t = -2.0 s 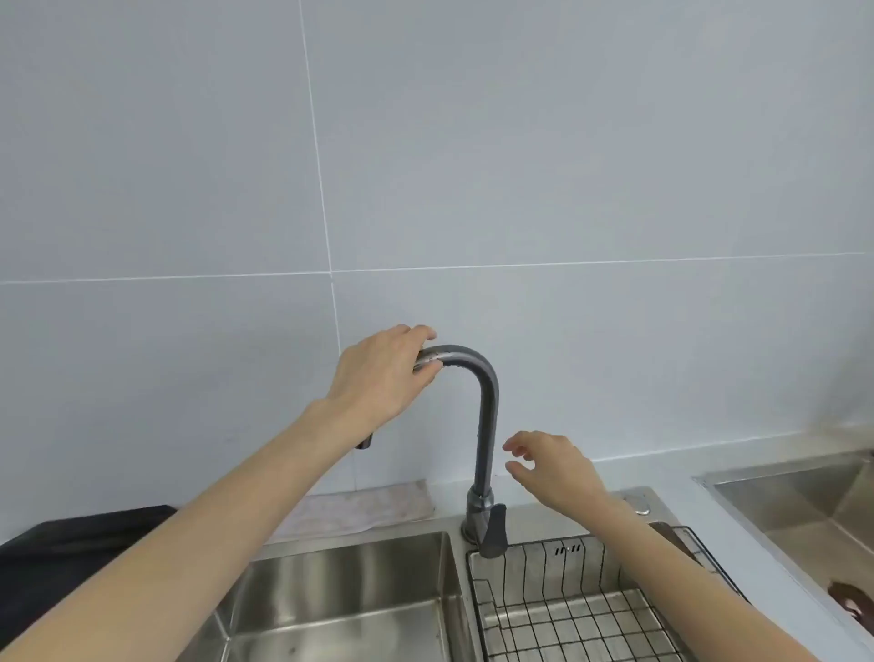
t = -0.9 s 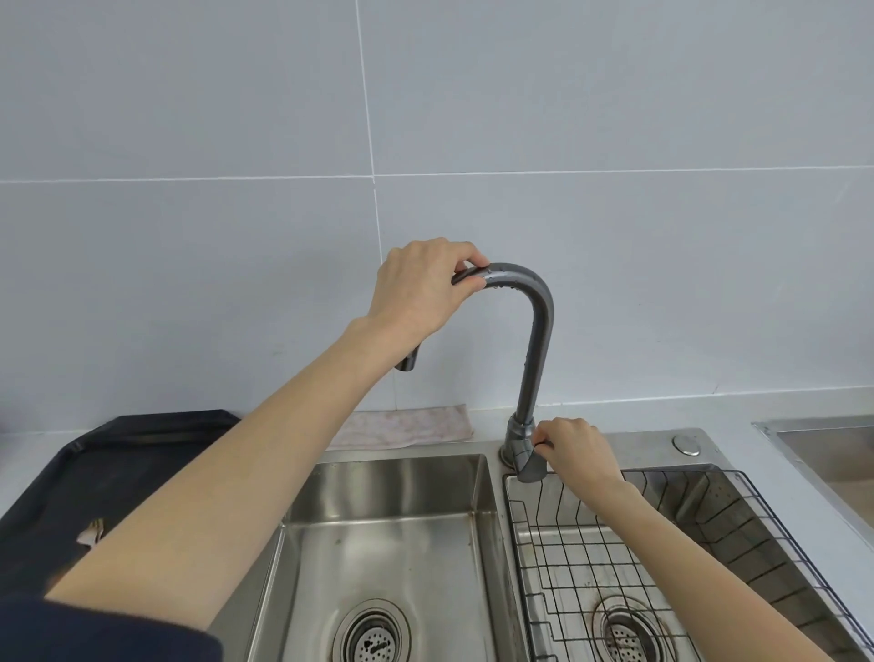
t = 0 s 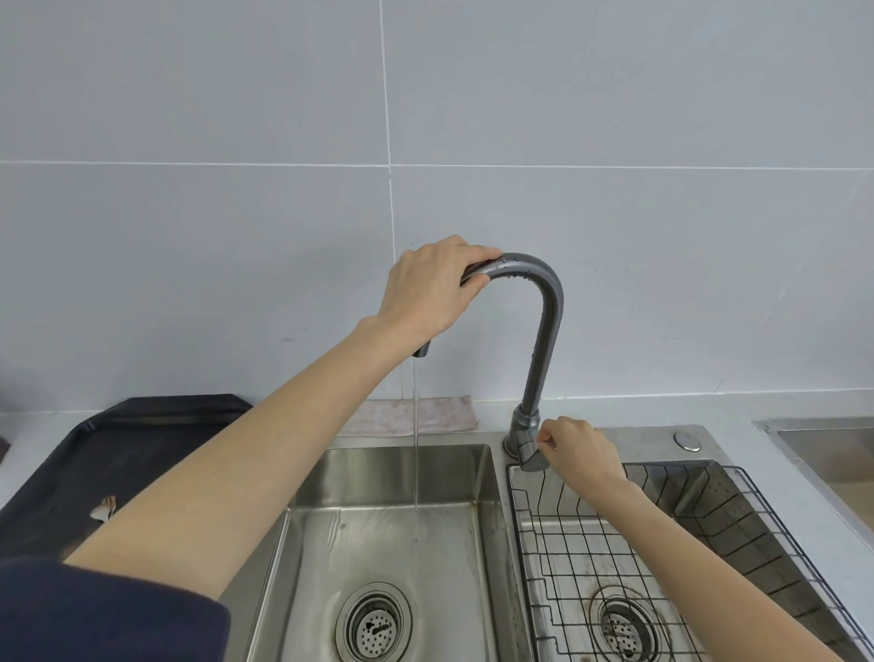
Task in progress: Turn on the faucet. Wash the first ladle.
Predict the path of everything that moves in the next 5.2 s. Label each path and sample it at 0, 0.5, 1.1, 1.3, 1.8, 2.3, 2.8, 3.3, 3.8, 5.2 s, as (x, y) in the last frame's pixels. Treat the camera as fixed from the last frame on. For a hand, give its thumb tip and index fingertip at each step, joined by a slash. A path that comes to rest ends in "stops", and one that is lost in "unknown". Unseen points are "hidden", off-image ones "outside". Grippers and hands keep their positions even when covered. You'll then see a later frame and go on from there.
twisted metal ladle with fork end: hidden (157, 583) (157, 583) (157, 583) (157, 583) (152, 572) (212, 534) (341, 512) (417, 516) (435, 516)
left hand: (487, 264)/(500, 241) (403, 338)/(385, 284) (245, 466)/(240, 405) (200, 496)/(201, 439) (132, 564)/(143, 538) (141, 566)/(144, 555) (196, 538)/(195, 525) (329, 510)/(343, 502) (410, 471)/(417, 469) (419, 412)/(432, 416)
right hand: (550, 430)/(544, 435) (469, 460)/(476, 414) (336, 518)/(341, 460) (273, 545)/(285, 501) (169, 584)/(182, 578) (158, 596)/(170, 596) (209, 584)/(222, 576) (347, 567)/(341, 572) (423, 572)/(411, 576) (434, 572)/(436, 578)

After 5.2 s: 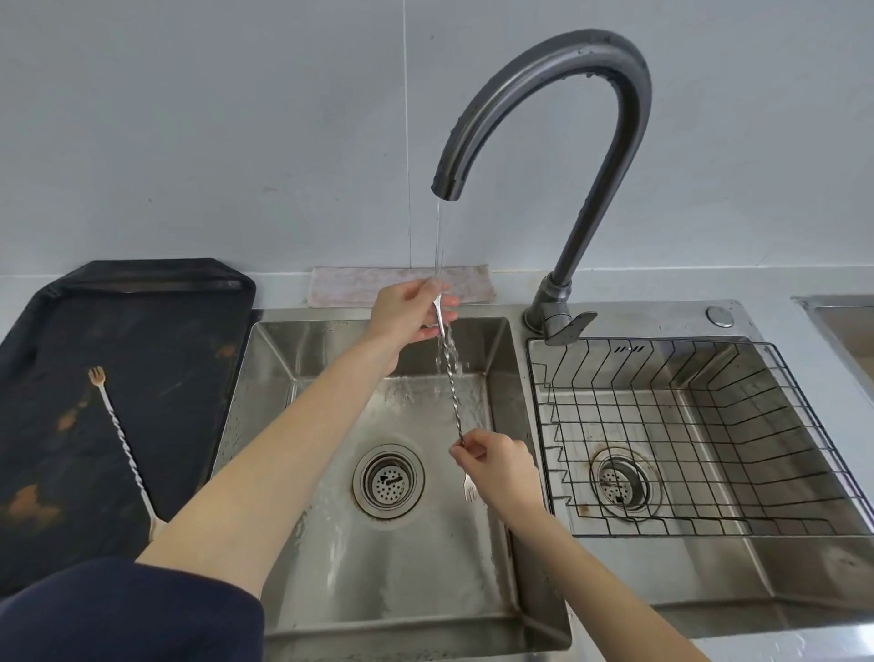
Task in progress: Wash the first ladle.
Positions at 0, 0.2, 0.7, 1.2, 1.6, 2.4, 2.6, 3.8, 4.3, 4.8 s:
twisted metal ladle with fork end: (453, 390) (452, 384) (421, 367) (404, 362) (410, 365) (412, 365) (411, 365) (441, 299) (443, 292) (438, 316)
left hand: (440, 280)/(453, 285) (446, 313)/(454, 311) (383, 342)/(384, 330) (400, 402)/(399, 414) (404, 414)/(407, 431) (395, 412)/(412, 417) (398, 412)/(415, 415) (434, 352)/(449, 354) (456, 311)/(459, 325) (446, 325)/(451, 334)
right hand: (453, 443)/(455, 448) (451, 435)/(454, 439) (449, 371)/(428, 365) (417, 314)/(405, 311) (423, 281)/(417, 280) (429, 269)/(417, 263) (422, 254)/(412, 256) (439, 226)/(431, 222) (440, 236)/(432, 234) (443, 291)/(441, 288)

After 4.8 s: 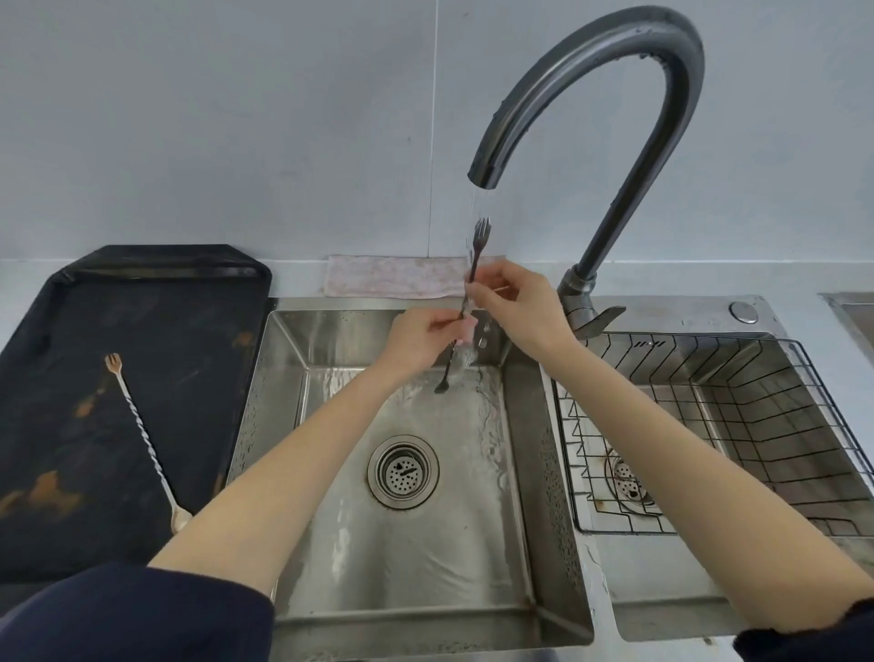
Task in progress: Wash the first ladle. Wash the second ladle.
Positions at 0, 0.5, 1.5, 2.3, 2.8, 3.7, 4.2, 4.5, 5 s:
twisted metal ladle with fork end: (463, 308) (437, 387) (439, 454) (423, 460) stops
twisted metal ladle with fork end: (146, 441) (146, 441) (146, 441) (146, 441) (148, 443) (185, 429) (214, 389) (282, 389) (404, 397)
left hand: (470, 317)/(475, 327) (431, 402)/(434, 393) (392, 479)/(400, 460) (369, 438)/(365, 411) (184, 437)/(184, 431) (167, 442)/(164, 456) (195, 403)/(197, 407) (271, 404)/(277, 410) (386, 428)/(393, 435)
right hand: (470, 282)/(467, 279) (447, 367)/(448, 373) (448, 451)/(441, 448) (383, 464)/(393, 432) (235, 466)/(245, 455) (168, 473)/(188, 459) (166, 443)/(185, 449) (308, 381)/(294, 387) (430, 314)/(419, 309)

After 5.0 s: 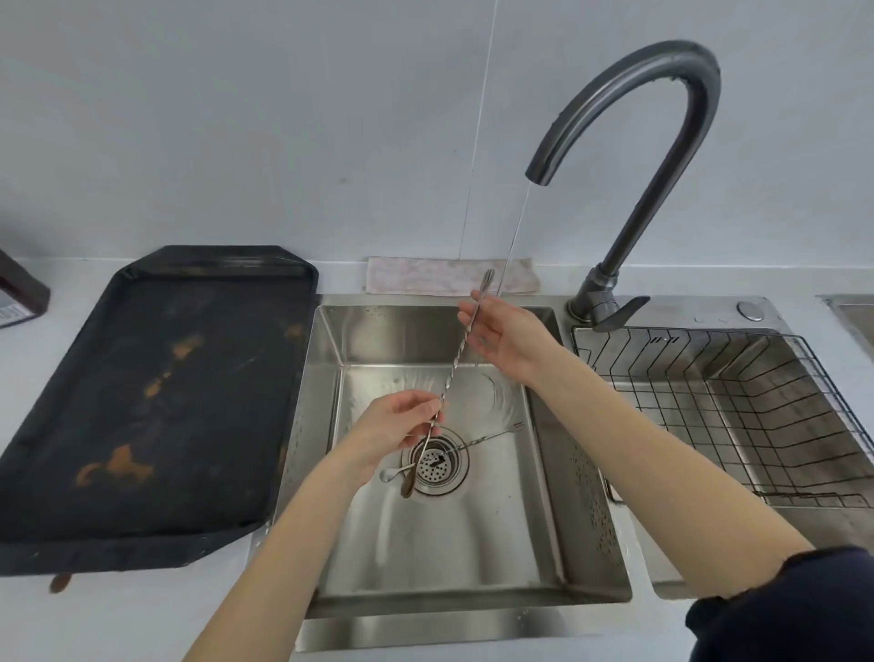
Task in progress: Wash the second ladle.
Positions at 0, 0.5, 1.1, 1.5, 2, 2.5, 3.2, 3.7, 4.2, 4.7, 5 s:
twisted metal ladle with fork end: (449, 378) (470, 358) (478, 354) (479, 347) (481, 344) (496, 341) (507, 344) (502, 345) (506, 343) (505, 335) (503, 333)
left hand: (440, 400)/(448, 405) (464, 384)/(474, 386) (466, 382)/(483, 380) (464, 381)/(486, 376) (470, 349)/(492, 340) (511, 293)/(518, 300) (520, 250)/(533, 263) (526, 246)/(527, 255) (517, 237)/(525, 238) (528, 247)/(529, 245) (513, 238)/(514, 225)
right hand: (477, 301)/(469, 294) (491, 276)/(501, 275) (501, 260)/(494, 256) (507, 247)/(498, 245) (523, 308)/(501, 306) (498, 404)/(491, 408) (506, 411)/(508, 417) (506, 405)/(504, 409) (504, 399)/(514, 406) (503, 396)/(516, 405) (509, 392)/(518, 398)

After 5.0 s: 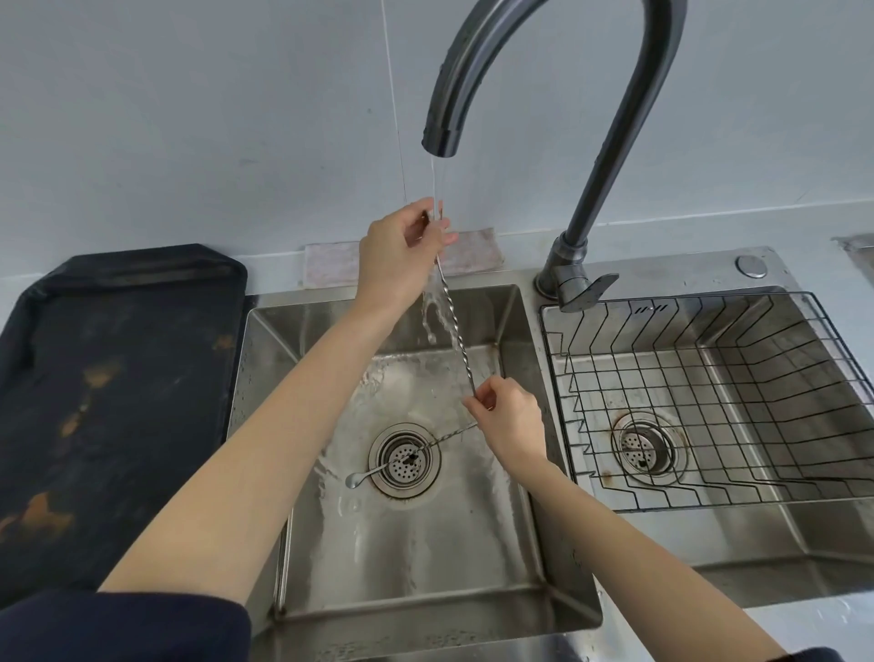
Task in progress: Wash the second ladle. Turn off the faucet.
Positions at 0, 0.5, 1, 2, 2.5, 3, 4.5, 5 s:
twisted metal ladle with fork end: (456, 325) (449, 317) (426, 270) (389, 380) (406, 447) (407, 456) (427, 464) (427, 464)
left hand: (437, 221)/(442, 202) (440, 227)/(455, 211) (399, 170)/(427, 167) (310, 361)/(315, 349) (337, 452)/(345, 445) (346, 452)/(345, 447) (535, 63)/outside outside
right hand: (466, 393)/(478, 398) (457, 376)/(466, 381) (437, 318)/(439, 329) (448, 387)/(447, 387) (456, 445)/(458, 446) (461, 452)/(461, 454) (594, 290)/(581, 276) (603, 272)/(593, 273)

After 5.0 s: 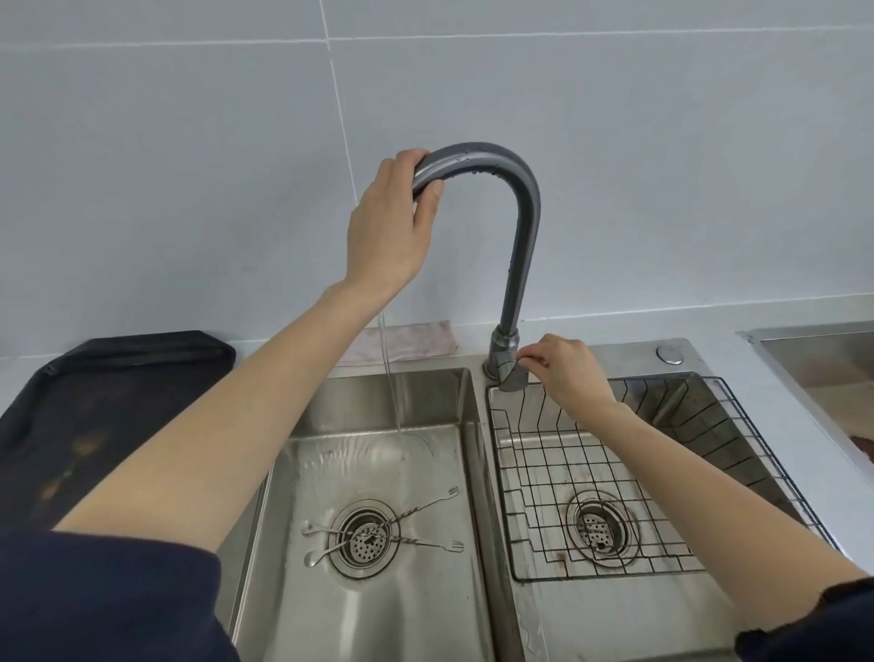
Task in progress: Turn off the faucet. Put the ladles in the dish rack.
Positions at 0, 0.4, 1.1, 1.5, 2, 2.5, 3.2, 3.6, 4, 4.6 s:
twisted metal ladle with fork end: (384, 538) (384, 538) (384, 538) (384, 538) (384, 538) (375, 532) (374, 531) (368, 495) (398, 467) (586, 448)
left hand: (430, 178)/(422, 154) (424, 179)/(419, 157) (408, 225)/(398, 156) (345, 368)/(346, 323) (344, 500)/(356, 485) (351, 530)/(361, 519) (345, 524)/(350, 521) (336, 494)/(336, 492) (362, 455)/(362, 454) (551, 436)/(546, 434)
right hand: (522, 356)/(516, 357) (520, 343)/(516, 340) (497, 360)/(479, 335) (439, 433)/(425, 406) (422, 498)/(411, 483) (421, 533)/(419, 527) (420, 522)/(414, 516) (417, 483)/(408, 474) (459, 487)/(449, 478) (635, 447)/(623, 442)

